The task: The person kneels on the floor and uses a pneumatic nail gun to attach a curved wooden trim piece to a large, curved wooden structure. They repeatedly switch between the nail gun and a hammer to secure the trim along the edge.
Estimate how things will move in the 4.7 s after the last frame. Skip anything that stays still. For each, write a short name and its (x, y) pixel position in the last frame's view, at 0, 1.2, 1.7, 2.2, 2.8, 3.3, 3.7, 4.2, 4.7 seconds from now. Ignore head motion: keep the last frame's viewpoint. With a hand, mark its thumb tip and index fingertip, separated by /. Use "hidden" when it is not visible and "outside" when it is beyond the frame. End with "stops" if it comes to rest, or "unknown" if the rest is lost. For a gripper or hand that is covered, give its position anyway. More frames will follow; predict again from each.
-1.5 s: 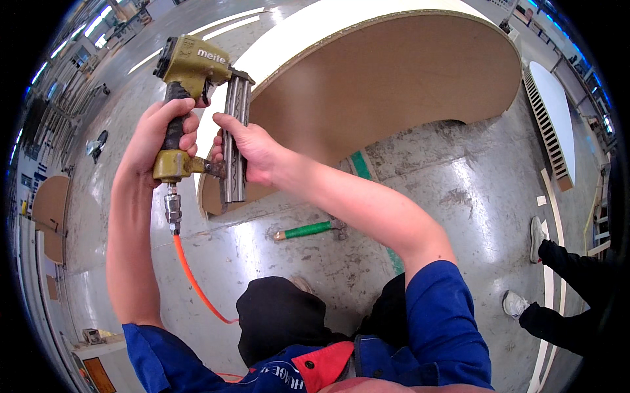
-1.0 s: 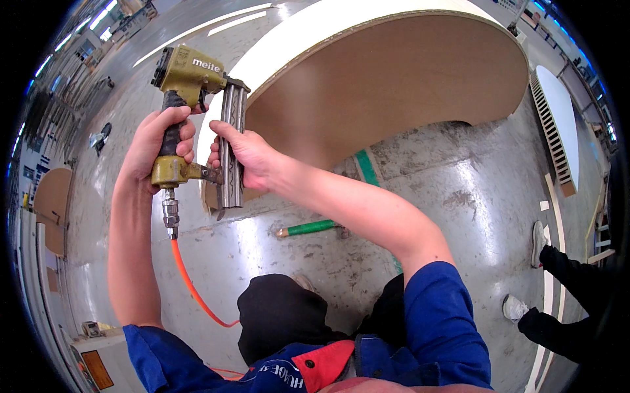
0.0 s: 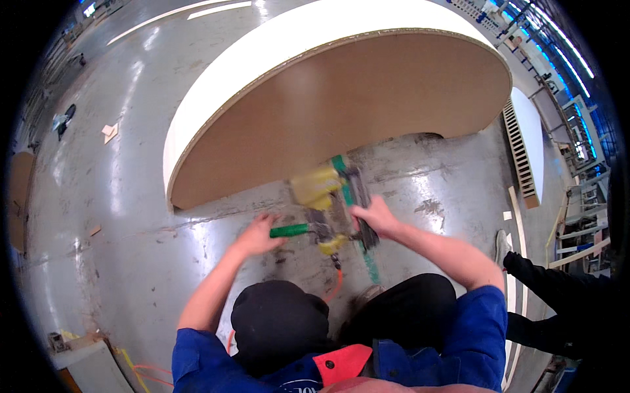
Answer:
yellow pneumatic nail gun with orange hose: (331, 204) (359, 239) (361, 239) (357, 238) (360, 242) stops
green-handled claw hammer: (293, 230) (296, 20) (296, 29) (346, 28) (322, 62) (267, 53) (276, 52) (217, 53) (254, 86)
left hand: (283, 241)/(277, 214) (225, 74)/(211, 23) (258, 47)/(252, 11) (289, 51)/(285, 2) (262, 90)/(262, 48) (239, 84)/(231, 44) (253, 79)/(249, 34) (189, 83)/(174, 39) (240, 113)/(234, 71)
right hand: (351, 210)/(357, 219) (362, 250)/(362, 253) (365, 251)/(365, 255) (361, 250)/(360, 254) (364, 251)/(362, 254) (364, 252)/(363, 256) (365, 253)/(364, 256) stops

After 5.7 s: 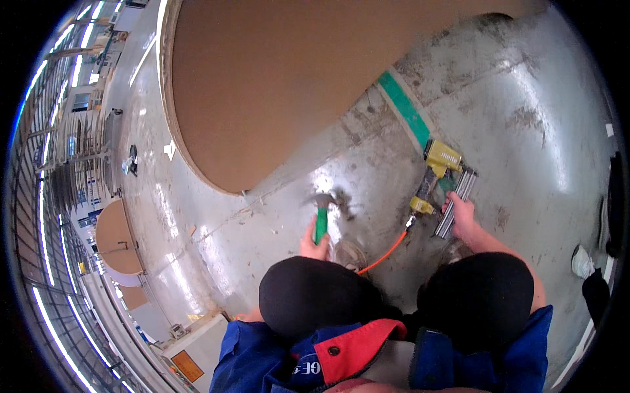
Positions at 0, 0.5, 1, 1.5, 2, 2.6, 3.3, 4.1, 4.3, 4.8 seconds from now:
yellow pneumatic nail gun with orange hose: (440, 178) (453, 179) (450, 182) (450, 180) (454, 180) (450, 175) (450, 175) (458, 174) (462, 177) (484, 153)
green-handled claw hammer: (321, 222) (340, 234) (347, 229) (345, 231) (345, 233) (345, 234) (351, 212) (353, 169) stops
left hand: (327, 238)/(316, 219) (347, 253)/(340, 239) (346, 253)/(339, 238) (347, 251)/(339, 235) (352, 251)/(345, 235) (349, 238)/(344, 222) (341, 228)/(336, 213) (343, 263)/(341, 250) (344, 267)/(342, 255) (333, 247)/(335, 241)
right hand: (450, 192)/(451, 197) (461, 194)/(460, 197) (458, 195)/(459, 200) (457, 195)/(457, 199) (459, 194)/(459, 198) (457, 191)/(456, 194) (455, 191)/(454, 195) (464, 190)/(464, 193) (466, 190)/(467, 196) (484, 178)/(482, 183)

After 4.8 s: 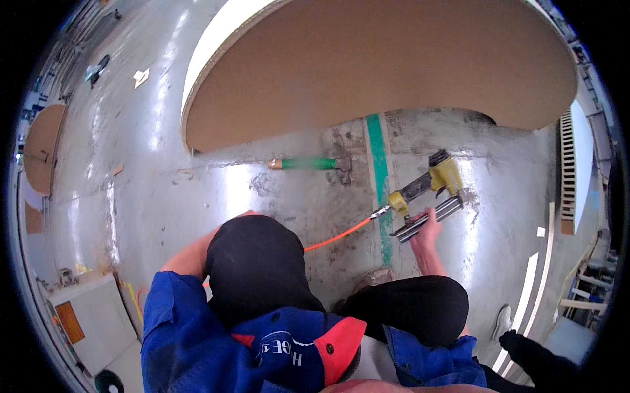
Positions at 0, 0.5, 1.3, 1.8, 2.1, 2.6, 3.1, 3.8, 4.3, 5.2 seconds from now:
yellow pneumatic nail gun with orange hose: (433, 189) (181, 38) (158, 46) (157, 46) (154, 47) (152, 56) (146, 66) (150, 68) (148, 118) (143, 91)
left hand: (271, 233)/(272, 228) (141, 85)/(176, 53) (141, 44)/(160, 55) (138, 42)/(165, 48) (136, 47)/(161, 52) (136, 55)/(159, 58) (132, 65)/(157, 62) (136, 71)/(156, 70) (140, 126)/(159, 115) (132, 94)/(152, 92)
right hand: (426, 208)/(424, 212) (235, 49)/(241, 65) (190, 59)/(185, 81) (188, 60)/(183, 84) (184, 62)/(180, 89) (181, 68)/(179, 91) (175, 74)/(172, 100) (176, 81)/(173, 105) (171, 130)/(173, 138) (165, 105)/(168, 119)

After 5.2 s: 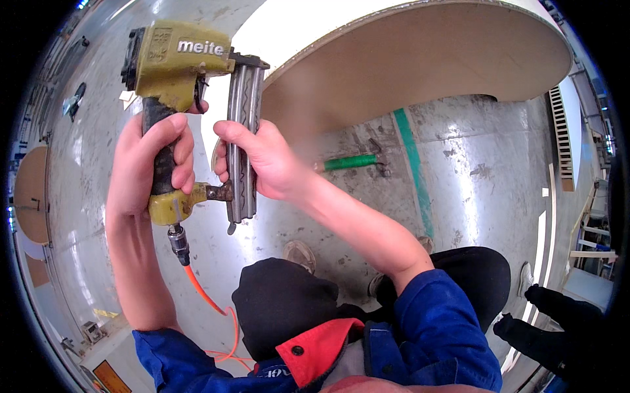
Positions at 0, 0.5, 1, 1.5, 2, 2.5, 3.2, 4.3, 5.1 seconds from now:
yellow pneumatic nail gun with orange hose: (187, 106) (187, 116) (179, 123) (184, 122) (175, 137) (176, 136) (174, 146) (335, 209) (348, 196)
green-handled claw hammer: (353, 161) (353, 161) (353, 161) (353, 161) (353, 161) (353, 161) (353, 161) (353, 161) (263, 212)
left hand: (181, 111)/(202, 106) (179, 122)/(198, 115) (173, 128)/(192, 121) (175, 127)/(193, 122) (168, 143)/(186, 136) (169, 143)/(186, 137) (167, 150)/(184, 143) (316, 183)/(314, 172) (267, 225)/(262, 211)
right hand: (221, 123)/(219, 139) (217, 133)/(213, 146) (210, 136)/(209, 152) (211, 137)/(208, 148) (203, 150)/(203, 162) (203, 149)/(205, 165) (200, 156)/(202, 170) (342, 220)/(341, 226) (356, 208)/(356, 215)

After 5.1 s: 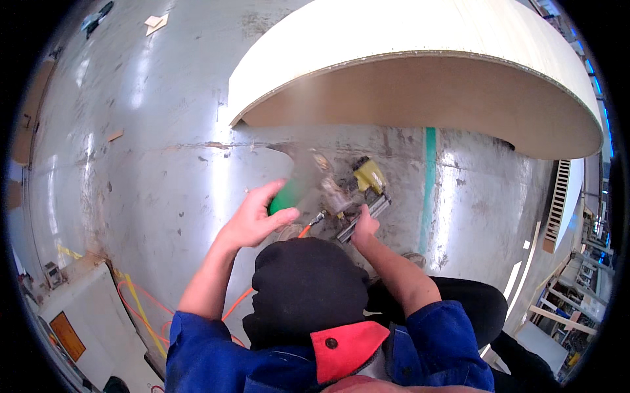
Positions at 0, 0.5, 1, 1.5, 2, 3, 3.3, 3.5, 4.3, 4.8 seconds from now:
yellow pneumatic nail gun with orange hose: (357, 193) (344, 173) (345, 174) (343, 175) (343, 174) (338, 172) (337, 174) (338, 174) (333, 174) (332, 173)
green-handled claw hammer: (290, 192) (199, 105) (249, 106) (254, 96) (285, 73) (376, 63) (403, 73) (411, 72) (482, 103) (490, 83)
left hand: (293, 208)/(289, 190) (222, 113)/(191, 67) (255, 101)/(238, 63) (275, 99)/(254, 54) (288, 71)/(259, 17) (366, 68)/outside (399, 67)/outside (406, 58)/outside (479, 81)/(477, 6) (507, 86)/(511, 29)
right hand: (362, 206)/(359, 213) (349, 185)/(350, 190) (349, 186)/(349, 191) (349, 187)/(349, 191) (348, 187)/(348, 191) (345, 185)/(345, 192) (344, 185)/(344, 191) (345, 185)/(345, 191) (341, 184)/(341, 191) (338, 184)/(339, 190)

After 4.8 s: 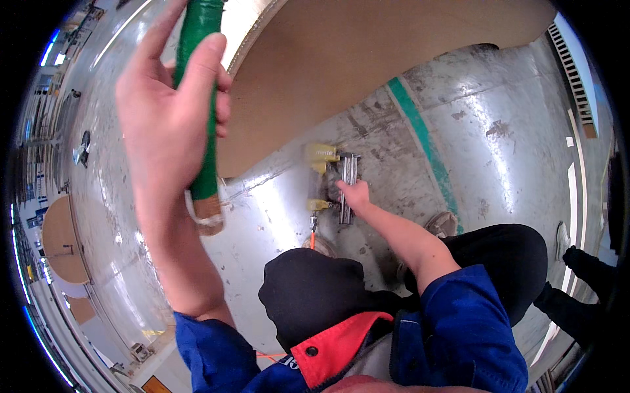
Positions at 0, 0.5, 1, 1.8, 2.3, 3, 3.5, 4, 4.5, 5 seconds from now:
yellow pneumatic nail gun with orange hose: (328, 176) (326, 176) (324, 175) (318, 172) (311, 173) (307, 173) (310, 174) (326, 166) (327, 171) (245, 186)
green-handled claw hammer: (198, 74) (206, 56) (191, 183) (151, 160) (206, 29) outside (190, 63) (195, 194) (255, 233) (250, 231)
left hand: (231, 38)/outside outside (194, 170)/(164, 143) (155, 152)/(120, 125) (210, 34)/(161, 1) unknown
right hand: (338, 183)/(343, 189) (335, 183)/(341, 189) (335, 180)/(342, 185) (331, 182)/(337, 188) (325, 183)/(332, 189) (317, 188)/(325, 193) (321, 183)/(329, 188) (337, 175)/(339, 181) (334, 183)/(338, 187) (260, 200)/(263, 203)

